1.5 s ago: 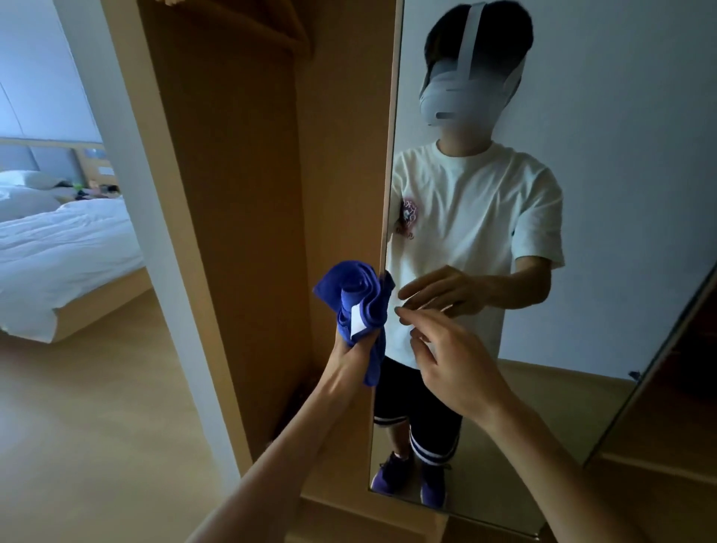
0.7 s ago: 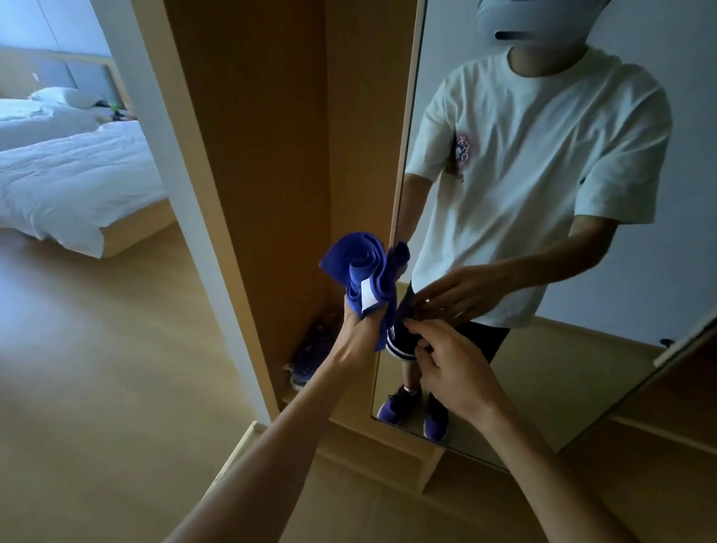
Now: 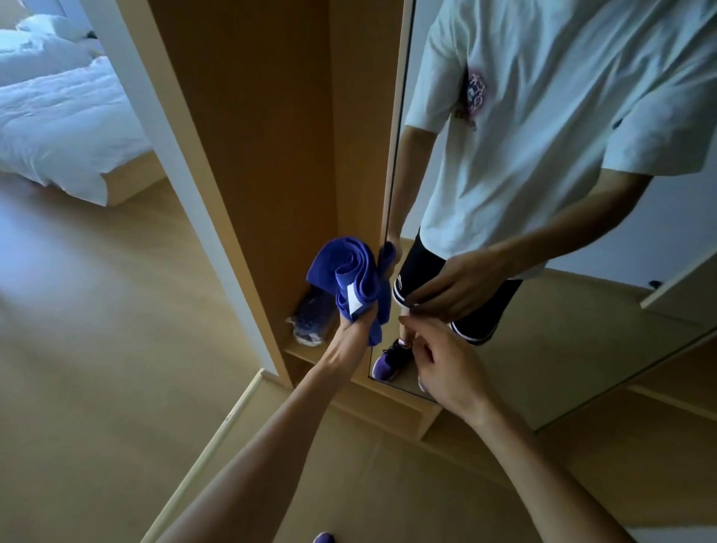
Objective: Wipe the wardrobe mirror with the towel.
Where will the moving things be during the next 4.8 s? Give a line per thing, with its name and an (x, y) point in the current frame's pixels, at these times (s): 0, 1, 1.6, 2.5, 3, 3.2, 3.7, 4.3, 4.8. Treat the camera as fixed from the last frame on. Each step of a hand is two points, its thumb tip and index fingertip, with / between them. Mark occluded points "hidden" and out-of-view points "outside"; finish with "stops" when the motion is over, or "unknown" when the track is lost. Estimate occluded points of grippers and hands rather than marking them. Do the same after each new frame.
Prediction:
blue towel: (350, 280) (350, 297) (348, 345) (350, 353) (354, 374) (347, 341) (356, 373) (378, 395) (382, 399)
left hand: (375, 298)/(370, 288) (374, 318)/(372, 306) (369, 367)/(377, 361) (365, 380)/(373, 376) (368, 382)/(367, 378) (365, 367)/(369, 360) (368, 380)/(374, 379) (378, 393)/(384, 389) (364, 378)/(374, 357)
right hand: (418, 338)/(402, 323) (399, 377)/(390, 350) (401, 419)/(397, 393) (395, 412)/(393, 388) (393, 424)/(392, 401) (396, 427)/(394, 403) (391, 408)/(386, 387) (387, 397)/(390, 390) (387, 394)/(389, 375)

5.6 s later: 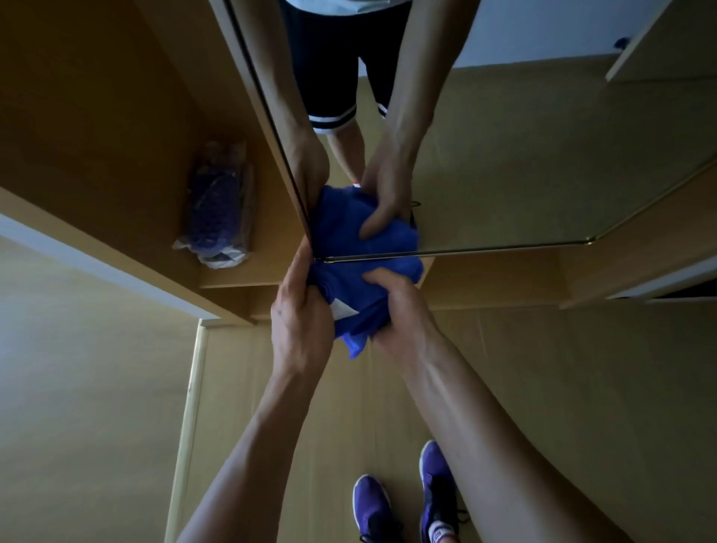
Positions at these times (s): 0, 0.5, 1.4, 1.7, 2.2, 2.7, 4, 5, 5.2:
blue towel: (358, 296) (449, 295) (463, 294) (400, 304) (479, 292) (545, 288) (683, 225) (675, 207) outside
left hand: (307, 288)/(311, 233) (328, 278)/(312, 226) (327, 276)/(310, 240) (329, 281)/(310, 238) (383, 273)/(323, 266) (403, 270)/(405, 249) (535, 271)/(525, 249) (631, 260)/(555, 241) (702, 247)/(637, 204)
right hand: (362, 279)/(346, 267) (463, 271)/(449, 259) (472, 269)/(460, 258) (413, 281)/(401, 276) (492, 271)/(481, 259) (555, 262)/(547, 256) (667, 238)/(705, 195) (669, 220)/(672, 172) outside

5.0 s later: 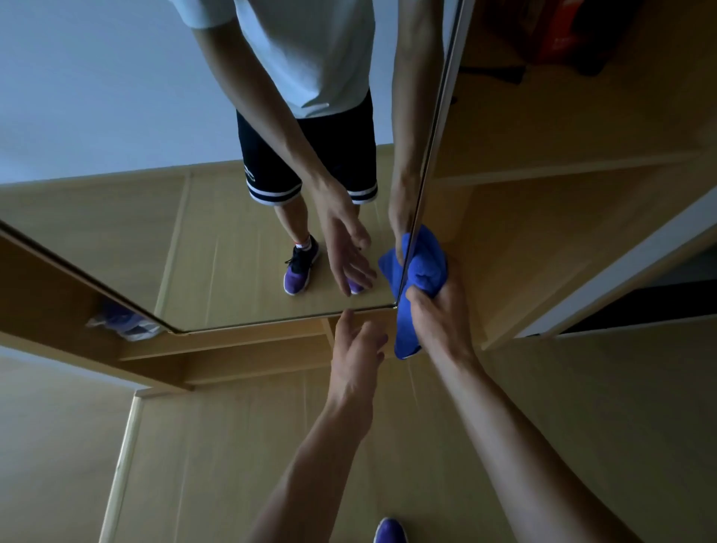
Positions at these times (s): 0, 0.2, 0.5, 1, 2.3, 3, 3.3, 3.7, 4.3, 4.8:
blue towel: (422, 280) (441, 229) (424, 261) (440, 205) outside hidden outside hidden hidden hidden
left hand: (384, 323)/(360, 307) (391, 317)/(375, 283) (377, 307)/(381, 249) (375, 277)/(383, 185) unknown
right hand: (417, 290)/(419, 254) (425, 249)/(435, 197) (410, 283)/(415, 259) (420, 235)/(422, 206) outside unknown

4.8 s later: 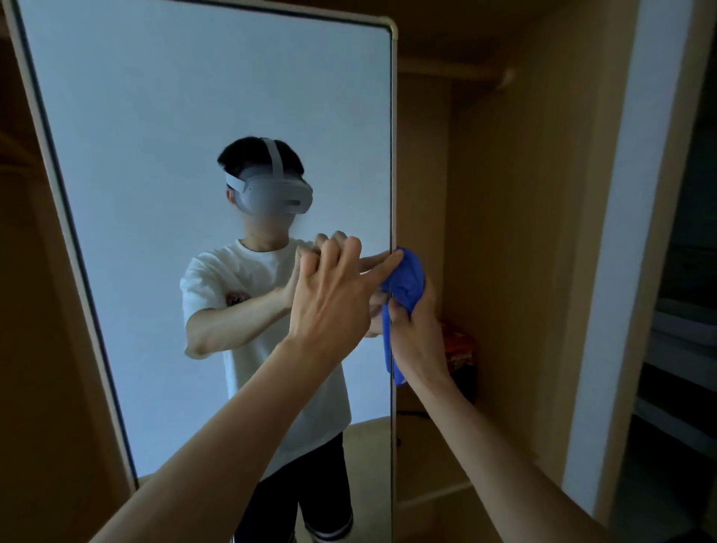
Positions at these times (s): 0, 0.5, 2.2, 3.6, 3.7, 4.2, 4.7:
blue towel: (404, 293) (406, 272) (407, 117) outside outside outside outside
left hand: (363, 287)/(393, 247) (366, 270)/(391, 235) (322, 42)/outside (226, 22)/outside (220, 18)/outside (134, 5)/outside (117, 1)/outside
right hand: (394, 294)/(402, 267) (398, 271)/(407, 241) (398, 122)/(417, 96) (353, 30)/outside (325, 29)/outside (343, 5)/outside (287, 3)/outside

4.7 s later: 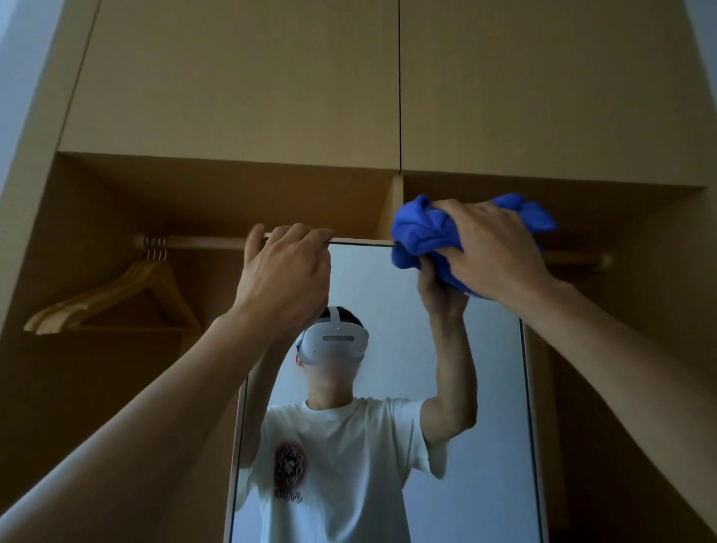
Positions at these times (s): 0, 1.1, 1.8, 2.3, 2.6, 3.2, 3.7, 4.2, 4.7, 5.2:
blue towel: (454, 232) (374, 224) (346, 261) (301, 504) (328, 369) outside (357, 455) (180, 364) (205, 362) (226, 378)
left hand: (321, 249)/(327, 234) (301, 244)/(314, 220) (237, 328)/(255, 304) (227, 329)/(261, 326) (210, 367)/(255, 372) (237, 404)/(261, 397) (239, 402)/(248, 379) (191, 438)/(176, 408) (211, 387)/(193, 376) (245, 401)/(234, 395)
right hand: (437, 244)/(436, 220) (355, 242)/(348, 213) (310, 275)/(308, 227) outside/(234, 527) (310, 403)/(275, 357) outside (335, 494)/(298, 451) (202, 364)/(157, 365) (270, 366)/(229, 341) (328, 436)/(304, 411)

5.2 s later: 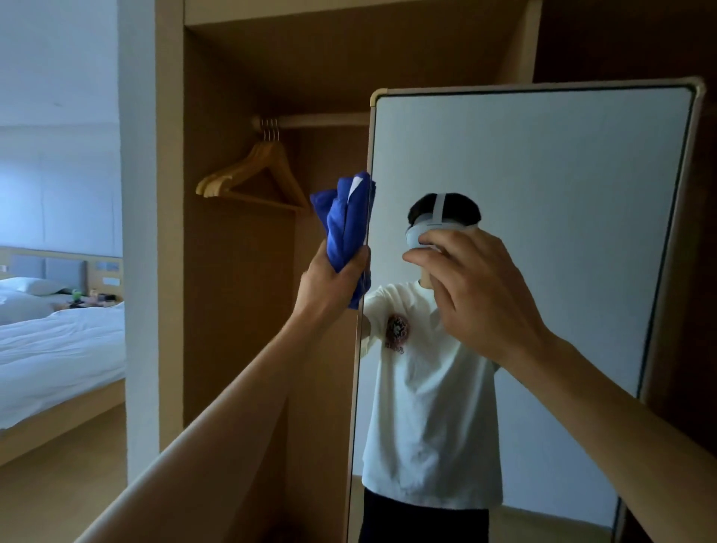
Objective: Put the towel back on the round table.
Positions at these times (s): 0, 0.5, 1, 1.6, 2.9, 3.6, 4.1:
blue towel: (347, 230) (339, 318) (342, 342) (498, 378) (712, 335) (653, 428) (654, 500)
left hand: (364, 248)/(354, 245) (363, 352)/(351, 336) (341, 369)/(335, 358) (502, 407)/(492, 361) (669, 435)/(662, 408) (615, 436)/(615, 414) (576, 512)/(584, 503)
right hand: (437, 277)/(416, 255) (412, 341)/(393, 319) (403, 390)/(391, 363) (536, 383)/(529, 348) (710, 337)/outside (644, 461)/(649, 415) (642, 516)/(639, 459)

